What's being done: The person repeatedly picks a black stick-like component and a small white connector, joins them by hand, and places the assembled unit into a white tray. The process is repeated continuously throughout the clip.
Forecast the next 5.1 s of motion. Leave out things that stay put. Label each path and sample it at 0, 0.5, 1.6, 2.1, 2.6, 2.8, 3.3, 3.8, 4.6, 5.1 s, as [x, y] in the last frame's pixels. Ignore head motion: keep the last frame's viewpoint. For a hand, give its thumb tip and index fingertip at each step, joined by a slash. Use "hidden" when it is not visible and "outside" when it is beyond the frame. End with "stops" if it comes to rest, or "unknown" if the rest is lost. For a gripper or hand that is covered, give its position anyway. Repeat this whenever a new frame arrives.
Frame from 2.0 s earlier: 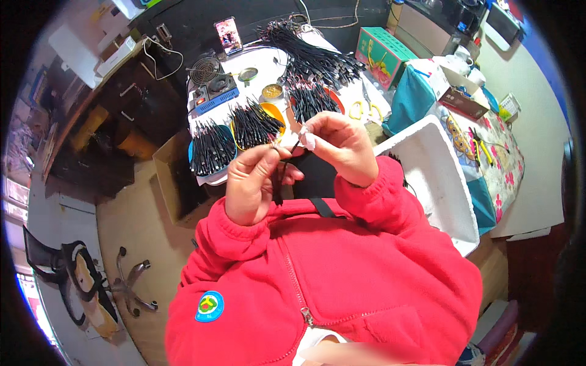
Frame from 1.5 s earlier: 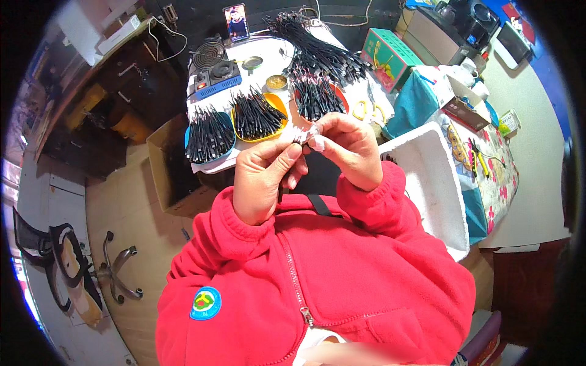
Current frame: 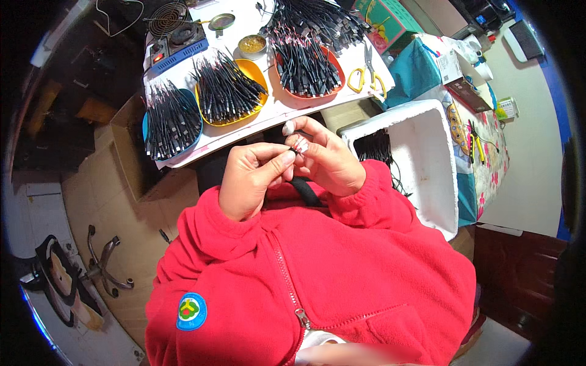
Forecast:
black cable bundle: [293, 154] [294, 166] [302, 176] [302, 184] [296, 172] [296, 178] [292, 201] [281, 215] [298, 214] [292, 203]
left hand: [291, 156]/[298, 159] [294, 173]/[299, 176] [297, 191]/[297, 183] [295, 193]/[295, 188] [291, 179]/[294, 172] [292, 183]/[298, 180] [284, 202]/[293, 200] [280, 206]/[289, 203] [289, 215]/[300, 213] [284, 204]/[292, 202]
right hand: [302, 143]/[292, 129] [301, 155]/[307, 163] [314, 182]/[313, 177] [318, 182]/[321, 177] [314, 174]/[316, 164] [309, 177]/[314, 169] [311, 198]/[308, 192] [333, 144]/[335, 137] [315, 212]/[315, 205] [314, 199]/[313, 185]

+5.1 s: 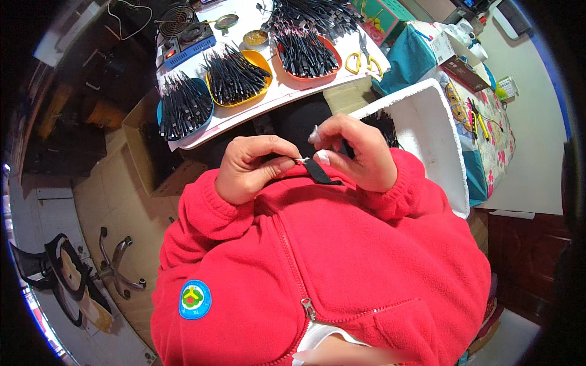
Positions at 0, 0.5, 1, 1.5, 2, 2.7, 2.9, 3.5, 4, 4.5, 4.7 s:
black cable bundle: [298, 161] [302, 161] [287, 188] [295, 153] [224, 78] [211, 123] [212, 123] [212, 113] [204, 143] [207, 149] [207, 150]
left hand: [290, 163]/[297, 159] [294, 162]/[297, 159] [295, 167]/[306, 163] [286, 158]/[297, 149] [252, 35]/[254, 31] [251, 43]/[252, 41] [253, 42]/[255, 39] [216, 33]/[216, 28] [181, 39]/[181, 35] stops
right hand: [318, 157]/[316, 143] [319, 158]/[312, 160] [315, 163]/[319, 155] [305, 151]/[309, 141] [292, 126]/[287, 119] [284, 145]/[279, 146] stops

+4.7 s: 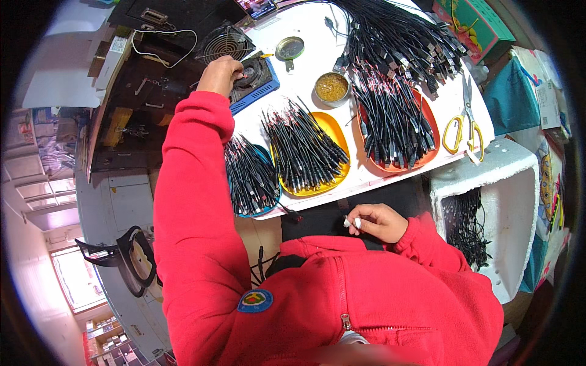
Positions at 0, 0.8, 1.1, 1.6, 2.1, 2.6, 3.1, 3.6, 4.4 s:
black cable bundle: [279, 206] [284, 239] [371, 287] [508, 198] [472, 217] hidden hidden hidden hidden
black cable bundle: hidden hidden hidden hidden hidden [239, 161] [206, 181] [251, 236] [301, 290]
short black cable: hidden hidden hidden hidden hidden hidden [315, 110] [284, 192] [323, 279]
left hand: [239, 74]/[240, 70] [249, 178]/[246, 169] [360, 349]/[375, 309] [263, 211]/[266, 202] [239, 158]/[231, 165] [238, 155]/[233, 157] [197, 176]/[199, 172] [224, 205]/[233, 200] [287, 284]/[293, 272]
right hand: [356, 222]/[349, 226] [344, 242]/[340, 222] [378, 306]/[384, 281] [501, 218]/[499, 221] [477, 209]/[483, 215] [373, 169]/[379, 164] [316, 96]/[321, 95] [284, 176]/[285, 167] [318, 274]/[321, 264]

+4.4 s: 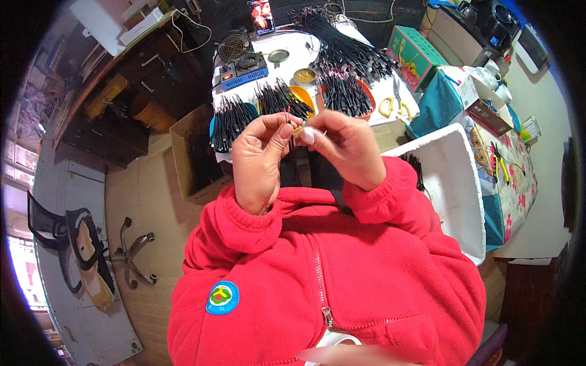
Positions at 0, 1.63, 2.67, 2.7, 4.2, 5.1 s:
black cable bundle: [292, 142] [302, 147] [296, 150] [296, 149] [311, 178] [296, 149]
left hand: [286, 124]/[290, 118] [300, 148]/[304, 141] [290, 121]/[298, 122] [290, 118]/[299, 119] [318, 137]/[329, 143] [303, 132]/[309, 138]
right hand: [304, 134]/[305, 132] [312, 136]/[308, 136] [358, 94]/[363, 98] [354, 99]/[357, 104] [335, 131]/[329, 123] [351, 58]/[357, 57]

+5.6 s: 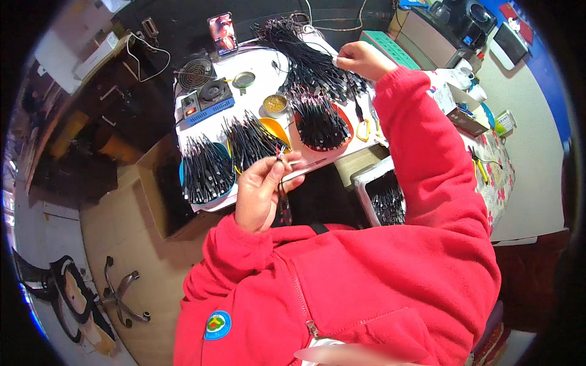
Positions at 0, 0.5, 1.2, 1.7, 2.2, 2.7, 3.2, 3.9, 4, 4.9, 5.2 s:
black cable bundle: [282, 194] [265, 229] [305, 214] [319, 227] [312, 237] [311, 238] [308, 246] [302, 241] [299, 242] [297, 239] [300, 245]
black USB cable: [320, 55] [257, 132] [329, 199] hidden hidden hidden hidden hidden hidden hidden hidden
left hand: [278, 163]/[289, 168] [260, 183]/[274, 186] [309, 189]/[319, 189] [333, 192]/[341, 186] [322, 199]/[330, 199] [320, 202]/[330, 201] [328, 216]/[335, 218] [318, 207]/[327, 209] [317, 208]/[325, 210] [308, 226]/[313, 229] [312, 233]/[316, 237]
right hand: [333, 67]/[341, 67] [284, 220]/[285, 210] [349, 179]/[350, 176] [344, 189]/[347, 183] [341, 191]/[338, 184] [342, 188]/[334, 185] [340, 201]/[330, 195] [326, 196]/[318, 180] [322, 196]/[317, 179] [333, 223]/[328, 203] [330, 228]/[326, 220]

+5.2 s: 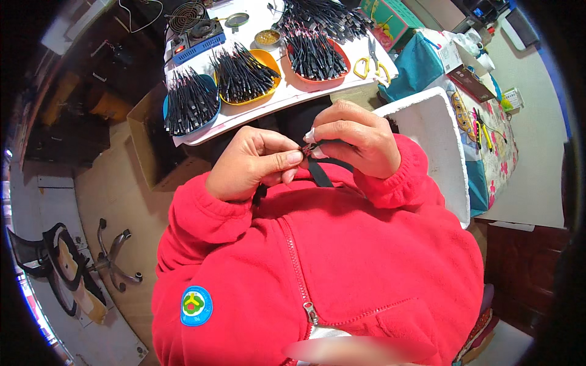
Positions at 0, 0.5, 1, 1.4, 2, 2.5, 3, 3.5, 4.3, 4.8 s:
black cable bundle: [284, 169] [307, 136] [301, 145] [304, 147] [300, 147] [298, 162] [270, 183] [290, 163] [296, 164] [282, 198]
left hand: [298, 154]/[304, 162] [297, 148]/[301, 138] [296, 152]/[300, 149] [295, 153]/[301, 143] [292, 156]/[295, 149] [292, 168]/[297, 164] [267, 154]/[277, 147] [283, 168]/[287, 159] [287, 166]/[293, 160] [286, 169]/[301, 166]
right hand: [320, 151]/[315, 136] [315, 141]/[319, 133] [318, 147]/[320, 135] [314, 140]/[310, 150] [310, 146]/[313, 138] [314, 162]/[308, 150] [318, 138]/[315, 115] [300, 152]/[295, 161] [309, 154]/[304, 164] [311, 166]/[312, 158]

